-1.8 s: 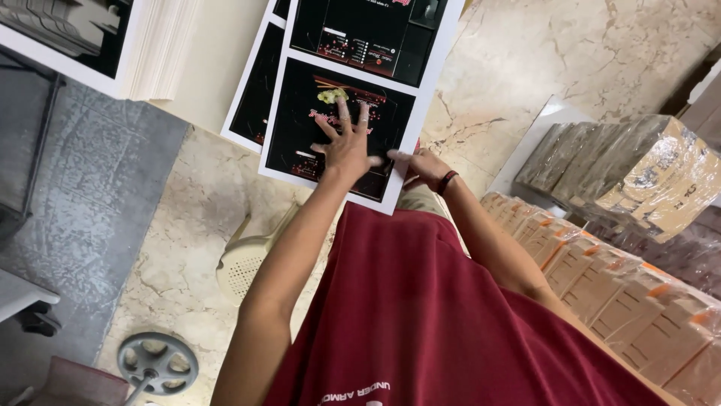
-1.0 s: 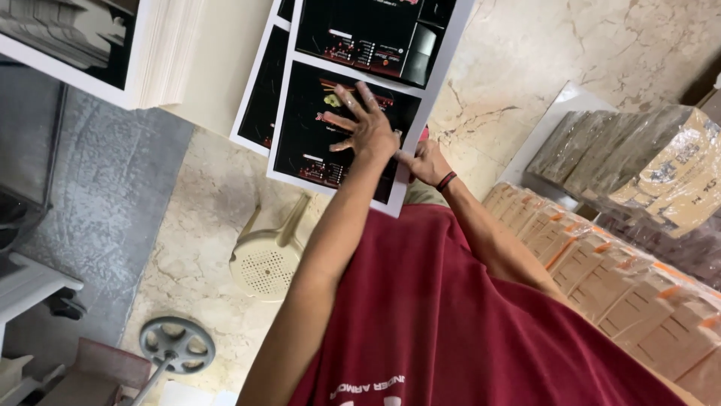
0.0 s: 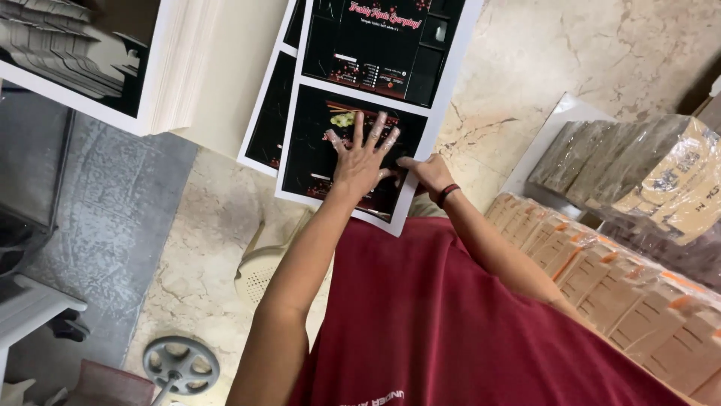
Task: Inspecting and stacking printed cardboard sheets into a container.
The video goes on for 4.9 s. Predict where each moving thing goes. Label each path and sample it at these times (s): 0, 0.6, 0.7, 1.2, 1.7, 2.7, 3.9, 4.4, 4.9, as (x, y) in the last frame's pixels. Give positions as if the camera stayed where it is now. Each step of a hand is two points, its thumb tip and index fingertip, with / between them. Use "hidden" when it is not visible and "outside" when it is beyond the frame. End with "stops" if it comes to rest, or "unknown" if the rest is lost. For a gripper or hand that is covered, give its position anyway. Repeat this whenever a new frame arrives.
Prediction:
bundle of white-bordered die-cut sheets: (365, 96) (364, 90) (366, 87) (369, 86) (370, 95) (432, 64) (369, 104) (374, 113) (363, 127)
left hand: (388, 168)/(398, 130) (388, 168)/(397, 129) (393, 166)/(397, 130) (382, 168)/(396, 135) (330, 63)/(290, 50) (379, 159)/(358, 149) (423, 172)/(421, 150) (449, 171)/(447, 145) (399, 195)/(400, 176)
right hand: (394, 157)/(405, 166) (393, 156)/(407, 157) (398, 148)/(402, 146) (392, 145)/(401, 133) (429, 77)/(438, 86) outside unknown

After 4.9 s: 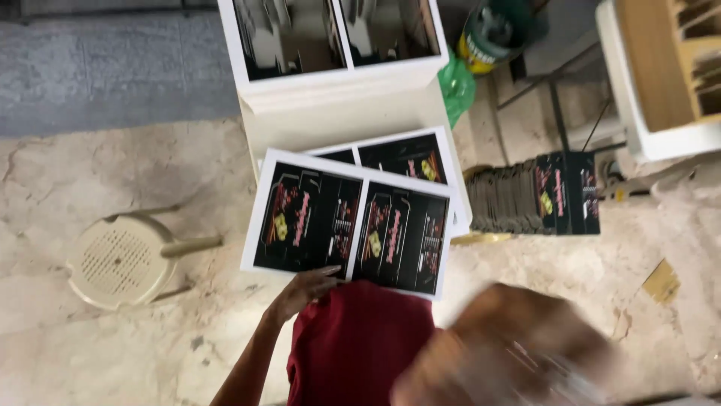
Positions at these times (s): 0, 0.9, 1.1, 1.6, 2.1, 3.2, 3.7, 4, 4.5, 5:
bundle of white-bordered die-cut sheets: (356, 228) (368, 222) (373, 223) (373, 221) (366, 219) (369, 222) (372, 216) (370, 217) (370, 213) (380, 215)
left hand: (333, 285)/(342, 275) (267, 261)/(257, 247) (286, 272)/(271, 260) (291, 268)/(267, 266) (444, 237)/(423, 190) (409, 246)/(435, 212) (412, 245)/(427, 220) (417, 243)/(433, 216) (422, 252)/(450, 219) (416, 243)/(444, 224)
right hand: (577, 373)/(536, 404) (445, 234)/(445, 246) (450, 224)/(454, 231) (447, 225)/(448, 229) (446, 234)/(460, 244) (417, 247)/(411, 256) (425, 249)/(421, 254) (427, 246)/(419, 262) (411, 251)/(400, 261) (426, 247)/(417, 260)

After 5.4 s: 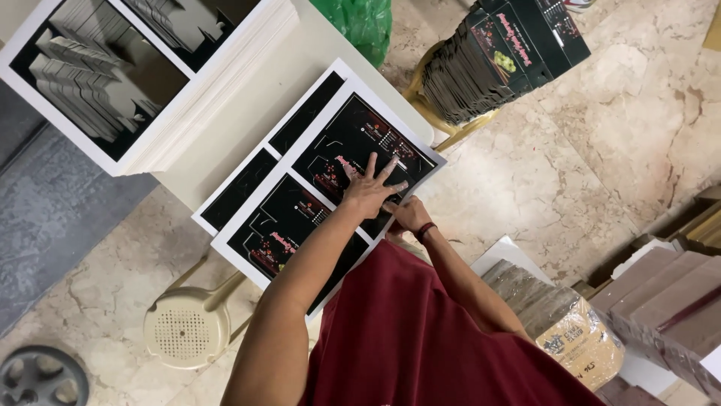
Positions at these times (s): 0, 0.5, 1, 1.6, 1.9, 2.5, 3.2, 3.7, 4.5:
bundle of white-bordered die-cut sheets: (327, 203) (316, 198) (319, 202) (322, 204) (318, 202) (332, 185) (331, 179) (300, 205) (316, 201)
bunch of black printed box blanks: hidden hidden hidden hidden hidden hidden (369, 162) (369, 166) (617, 92)
left hand: (370, 207)/(404, 186) (374, 210)/(390, 177) (369, 209)/(390, 177) (357, 202)/(375, 171) (366, 198)/(375, 171) (431, 186)/(417, 185) (421, 199)/(423, 188) (399, 218)/(403, 203) (405, 206)/(396, 176)
right hand: (378, 209)/(394, 214) (375, 209)/(390, 209) (371, 208)/(371, 196) (384, 204)/(393, 219) (397, 194)/(406, 206) (463, 155)/(449, 157) (406, 175)/(408, 186) (410, 171)/(406, 182) (657, 105)/(636, 117)

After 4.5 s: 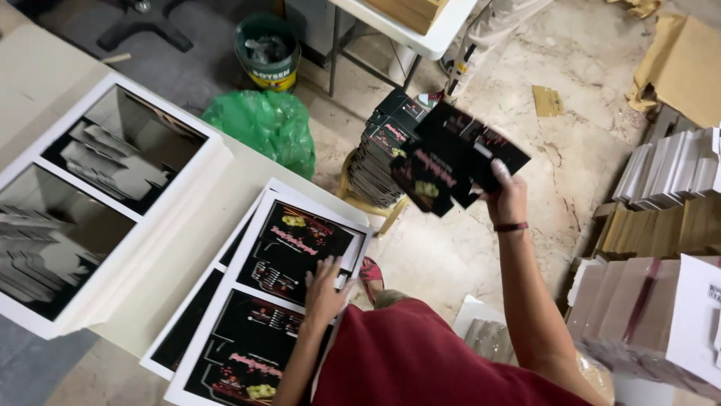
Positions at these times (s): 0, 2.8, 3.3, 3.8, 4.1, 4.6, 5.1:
bunch of black printed box blanks: (460, 158) (413, 135) stops
left hand: (355, 281)/(340, 258) outside outside (288, 348)/(239, 352) (295, 340)/(237, 343) (284, 376)/(266, 341) (295, 389)/(284, 335)

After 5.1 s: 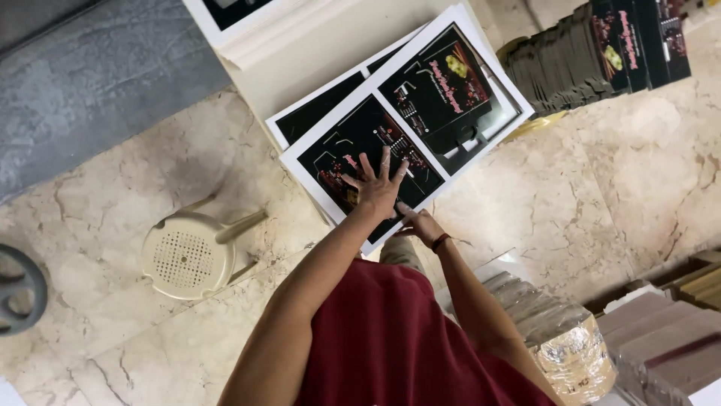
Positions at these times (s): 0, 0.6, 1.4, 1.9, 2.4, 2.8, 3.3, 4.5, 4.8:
bundle of white-bordered die-cut sheets: (408, 132) (412, 125) (418, 134) (421, 128) (418, 132) (435, 125) (436, 138) outside outside
bunch of black printed box blanks: hidden hidden hidden hidden (352, 167) (359, 167) (368, 184) stops
left hand: (392, 214)/(405, 164) (387, 204)/(407, 161) (381, 192)/(378, 168) (373, 209)/(333, 216) (355, 209)/(337, 217) (370, 205)/(340, 212) (364, 202)/(336, 204) outside outside
right hand: (396, 202)/(400, 223) (389, 203)/(390, 230) (411, 218)/(406, 238) (518, 87)/(532, 78) (520, 85)/(527, 71) (535, 72)/(542, 54) (534, 92)/(540, 78) outside outside

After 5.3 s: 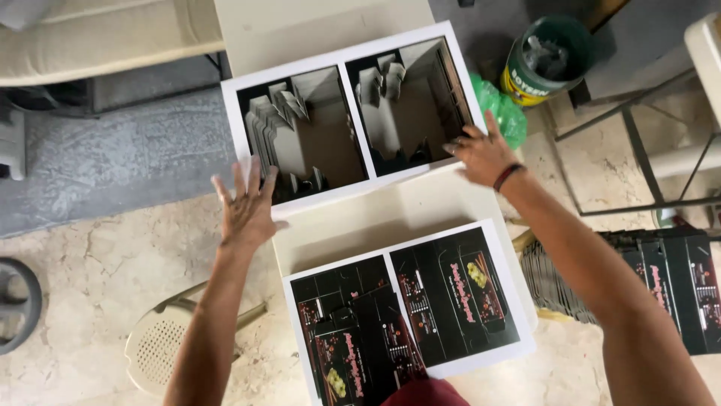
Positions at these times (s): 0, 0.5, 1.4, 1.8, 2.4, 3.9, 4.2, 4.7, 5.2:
bunch of black printed box blanks: (363, 355) (364, 341) (389, 326) (450, 312) (670, 292) stops
bundle of black printed cardboard sheets: (406, 316) (406, 316) (406, 316) (406, 316) (406, 316) (411, 326) (391, 333) (378, 340) (380, 372)
left hand: (287, 218)/(273, 173) (355, 381)/(317, 364) (355, 375)/(323, 352) (439, 365)/(417, 325) (676, 326)/(632, 280) (306, 364)/(287, 353) (300, 362)/(289, 353) (297, 362)/(290, 354) (300, 375)/(283, 360)
right hand: (455, 170)/(456, 151) (408, 368)/(413, 332) (454, 367)/(455, 337) (536, 351)/(542, 331) outside (506, 331)/(513, 329) (506, 337)/(519, 336) (506, 339)/(524, 331) (489, 357)/(519, 346)

